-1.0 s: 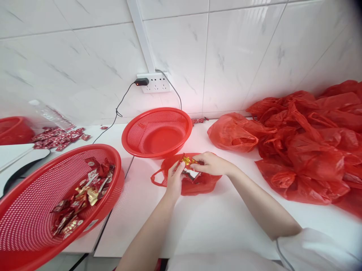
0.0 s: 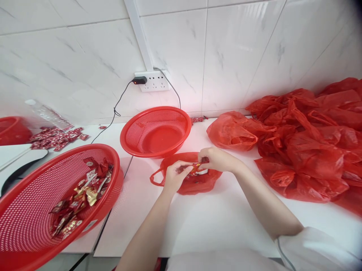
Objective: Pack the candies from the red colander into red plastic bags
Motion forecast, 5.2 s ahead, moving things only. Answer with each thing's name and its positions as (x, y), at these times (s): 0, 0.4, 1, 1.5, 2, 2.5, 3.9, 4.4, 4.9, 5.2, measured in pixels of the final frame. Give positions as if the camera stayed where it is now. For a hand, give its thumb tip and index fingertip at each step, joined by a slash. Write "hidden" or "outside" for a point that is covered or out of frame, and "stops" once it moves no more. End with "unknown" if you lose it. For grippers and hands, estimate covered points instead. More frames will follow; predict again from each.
large red colander: (54, 203) (54, 203) (54, 203) (54, 203) (54, 203) (38, 216) hidden (13, 246) (29, 208) (29, 208)
red and gold candy packet: (193, 167) (192, 167) (192, 161) (197, 157) (201, 173) stops
heap of assorted wrapped candies: (82, 196) (82, 196) (82, 196) (82, 196) (82, 196) (76, 203) (151, 140) stops
left hand: (192, 167)/(192, 163) (195, 170)/(195, 169) (192, 167)/(190, 166) (149, 157)/(157, 160) (120, 166)/(138, 164) (109, 170)/(125, 163) unknown
right hand: (200, 167)/(203, 167) (198, 164)/(199, 164) (195, 165)/(203, 166) (197, 157)/(196, 151) (198, 159)/(194, 154) (184, 152)/(179, 138) (142, 199)/(131, 190) (102, 212)/(96, 200) (149, 195)/(140, 186) (215, 165)/(215, 152)

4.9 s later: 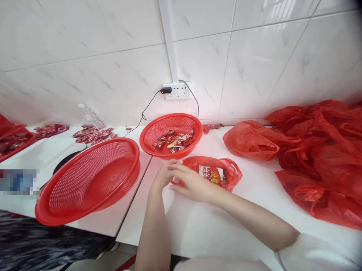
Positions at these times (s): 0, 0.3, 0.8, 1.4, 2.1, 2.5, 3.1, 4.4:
red plastic bag: (212, 173) (208, 176) (234, 159) (222, 177) (212, 162) (220, 176) (224, 167) (224, 164)
left hand: (183, 163)/(181, 167) (184, 175)/(179, 180) (186, 141)/(186, 125) (215, 142)/(212, 153) (206, 139)/(214, 149) (206, 145)/(211, 150) (213, 145)/(217, 158) (194, 150)/(196, 149)
right hand: (171, 187)/(164, 179) (232, 170)/(232, 157) (257, 122)/(256, 118) (221, 150)/(214, 147) (225, 169)/(223, 165) (222, 166)/(208, 146) (219, 143)/(219, 150) (225, 151)/(225, 136)

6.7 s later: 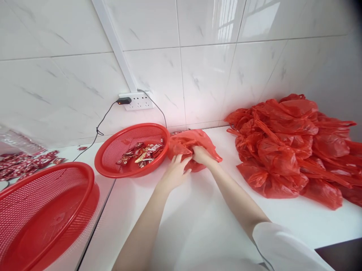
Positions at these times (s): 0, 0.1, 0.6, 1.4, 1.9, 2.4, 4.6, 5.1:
red plastic bag: hidden hidden (197, 161) (190, 172) (173, 156) (183, 170) (182, 176) (181, 180)
red bag stuffed with spare bags: (194, 148) (196, 149) (209, 135) (210, 143) (215, 141) stops
left hand: (189, 168)/(193, 157) (186, 168)/(190, 156) (186, 166)/(189, 158) (185, 159)/(184, 162) (167, 148)/(171, 147) (164, 168)/(162, 156) (172, 185)/(167, 192) (168, 169)/(172, 167)

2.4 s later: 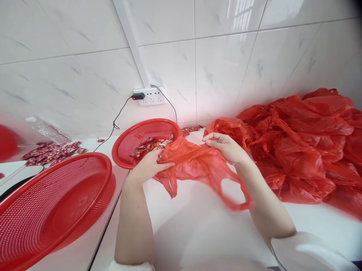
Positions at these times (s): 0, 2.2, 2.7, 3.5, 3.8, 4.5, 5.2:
red plastic bag: (195, 164) (192, 172) (191, 176) (190, 181) (187, 184) (187, 181) (185, 181)
left hand: (176, 161)/(173, 150) (183, 179)/(178, 185) (180, 163)/(183, 161) (184, 189)/(189, 178) (186, 193)/(189, 171) (185, 193)/(187, 170) (155, 161)/(162, 161)
right hand: (206, 142)/(204, 142) (192, 172)/(191, 176) unknown

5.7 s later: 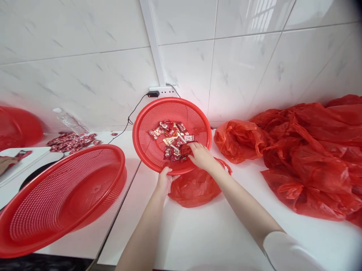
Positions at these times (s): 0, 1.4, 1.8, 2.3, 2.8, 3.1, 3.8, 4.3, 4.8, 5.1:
small round red colander: (172, 136) (164, 139) (164, 139) (164, 138) (164, 138) (164, 138) (169, 136) (182, 126) (193, 128) (187, 129)
red and gold candy packet: hidden (208, 155) (204, 152) (193, 163) (196, 168) (199, 167) (205, 182) stops
heap of assorted wrapped candies: (172, 140) (174, 148) (174, 145) (175, 145) (175, 145) (175, 145) (175, 145) (188, 141) (195, 147) (191, 148)
left hand: (172, 169)/(174, 166) (162, 161)/(169, 161) (158, 157)/(165, 167) (194, 171)/(195, 172) (196, 177)/(196, 179) (172, 161)/(180, 166) (168, 167)/(172, 162) (176, 172)/(180, 167) (183, 175)/(185, 172) (179, 172)/(182, 169)
right hand: (190, 154)/(187, 146) (205, 142)/(205, 147) (203, 146)/(205, 140) (194, 167)/(192, 156) (195, 170)/(198, 170) (201, 165)/(197, 158) (203, 163)/(199, 161) (198, 160)/(199, 153) (193, 166)/(191, 159) (196, 158)/(193, 153)

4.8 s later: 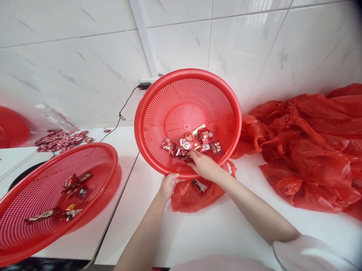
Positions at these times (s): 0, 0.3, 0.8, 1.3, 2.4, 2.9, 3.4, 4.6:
small round red colander: (188, 123) (182, 125) (154, 132) (152, 133) (173, 124) (173, 131) (153, 133) (163, 128)
small red and white candy packet: (187, 143) (187, 146) (197, 150) (194, 158) (198, 177) stops
small shiny red candy: hidden hidden hidden hidden (197, 138) (205, 142) (202, 167) hidden
heap of assorted wrapped candies: (191, 144) (186, 145) (165, 147) (164, 146) (178, 144) (179, 146) (165, 146) (171, 144)
left hand: (179, 174)/(182, 170) (174, 170)/(178, 167) (157, 164)/(160, 158) (156, 163)/(159, 158) (164, 169)/(169, 162) (165, 166)/(170, 160) (155, 163)/(158, 159) (162, 165)/(167, 160)
right hand: (190, 163)/(187, 156) (193, 155)/(189, 150) (200, 159)/(197, 154) (200, 160)/(198, 159) (200, 149)/(198, 141) (210, 141)/(206, 139) (208, 159)/(202, 159) (203, 144)/(203, 142)

